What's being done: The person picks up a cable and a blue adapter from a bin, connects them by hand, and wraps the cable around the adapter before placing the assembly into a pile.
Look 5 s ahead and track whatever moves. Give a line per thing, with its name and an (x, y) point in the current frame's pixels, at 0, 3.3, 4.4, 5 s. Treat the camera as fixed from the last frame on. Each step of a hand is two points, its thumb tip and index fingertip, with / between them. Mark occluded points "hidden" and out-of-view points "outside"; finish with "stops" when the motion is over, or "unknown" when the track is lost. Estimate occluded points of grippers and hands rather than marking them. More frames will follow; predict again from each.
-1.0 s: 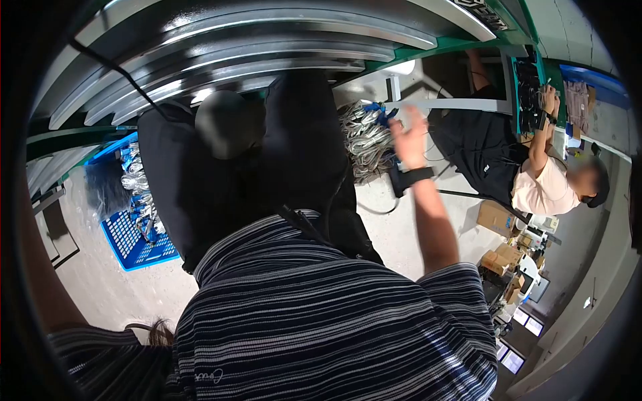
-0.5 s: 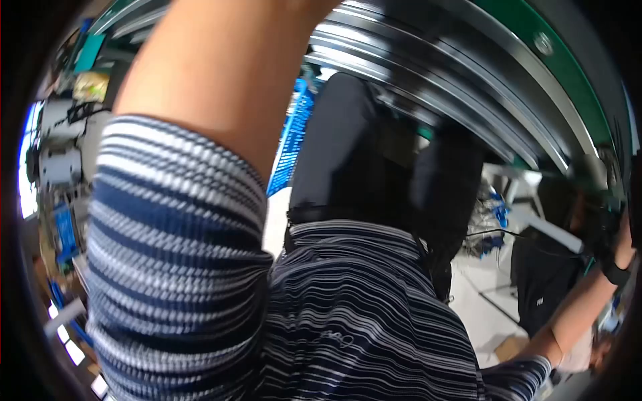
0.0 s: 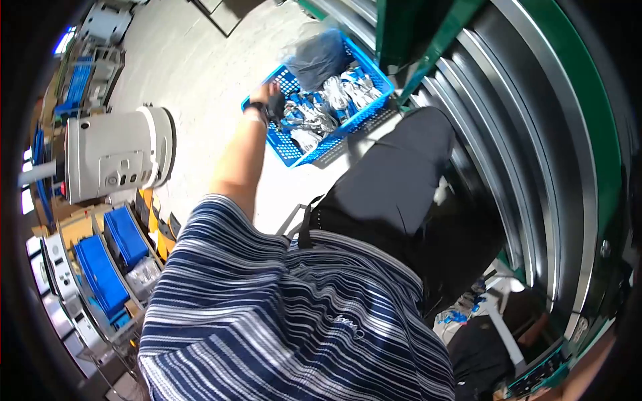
bunch of silver cables with blue plugs: (304, 120) (280, 111) hidden hidden
left hand: (285, 82)/(283, 89) (283, 118)/(287, 123) unknown

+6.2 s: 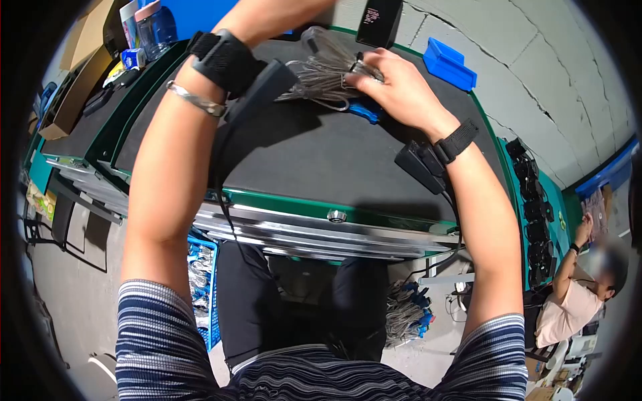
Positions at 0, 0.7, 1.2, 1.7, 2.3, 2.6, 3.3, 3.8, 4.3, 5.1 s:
coiled silver cable with blue plug: (326, 45) (443, 36) (432, 57) (434, 54) (443, 59) (441, 58) (441, 55) (439, 56) (432, 56) (443, 59)
small gray terminal adapter: hidden (388, 59) (365, 43) (370, 35) (379, 48) (379, 52) (372, 52) (371, 53) (371, 55) (382, 55)
left hand: outside (406, 70)/(400, 66) (387, 54)/(374, 58) (386, 48)/(375, 56) (388, 54)/(394, 51) (393, 64)/(396, 55) (386, 65)/(384, 55) (388, 64)/(385, 59) (389, 68)/(385, 62) (399, 64)/(391, 68)
right hand: (357, 77)/(364, 64) (463, 25)/(433, 22) (424, 37)/(409, 41) (431, 34)/(415, 38) (447, 36)/(435, 44) (443, 36)/(421, 43) (437, 34)/(419, 44) (434, 36)/(415, 45) (426, 37)/(408, 48) (441, 37)/(415, 36)

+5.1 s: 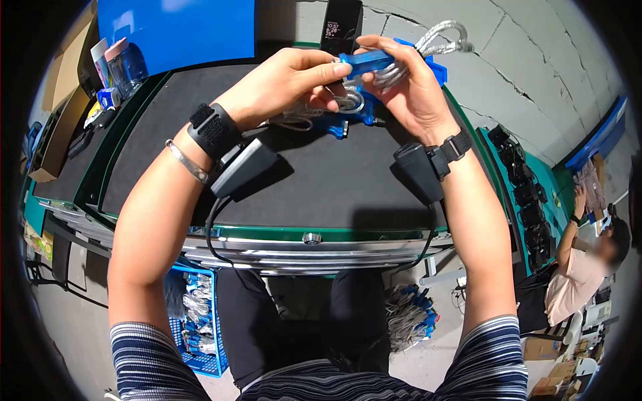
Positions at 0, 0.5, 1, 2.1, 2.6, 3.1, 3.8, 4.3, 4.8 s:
coiled silver cable with blue plug: (399, 60) (395, 63) (402, 68) (383, 79) (428, 40) (403, 77) (399, 85) (401, 91) hidden
coiled silver cable with blue plug and green sticker: hidden hidden hidden hidden (340, 97) (343, 84) (355, 32) (347, 93) hidden
small gray terminal adapter: (334, 68) (320, 57) (355, 114) (337, 132) hidden hidden hidden hidden hidden
small round green sticker: hidden hidden hidden hidden (338, 94) (341, 77) hidden hidden hidden
left hand: (351, 76)/(347, 80) (334, 75)/(336, 40) (353, 63)/(351, 71) (324, 39)/(329, 49) (318, 114)/(315, 90) (320, 92)/(311, 76) (335, 45)/(329, 61) (324, 105)/(315, 98) (326, 108)/(319, 105)
right hand: (393, 38)/(367, 42) (395, 29)/(360, 40) (429, 26)/(363, 38) (381, 40)/(334, 54) (403, 41)/(403, 27) (412, 98)/(413, 76) (420, 32)/(439, 18) (402, 97)/(408, 94) (531, 209)/(545, 187)

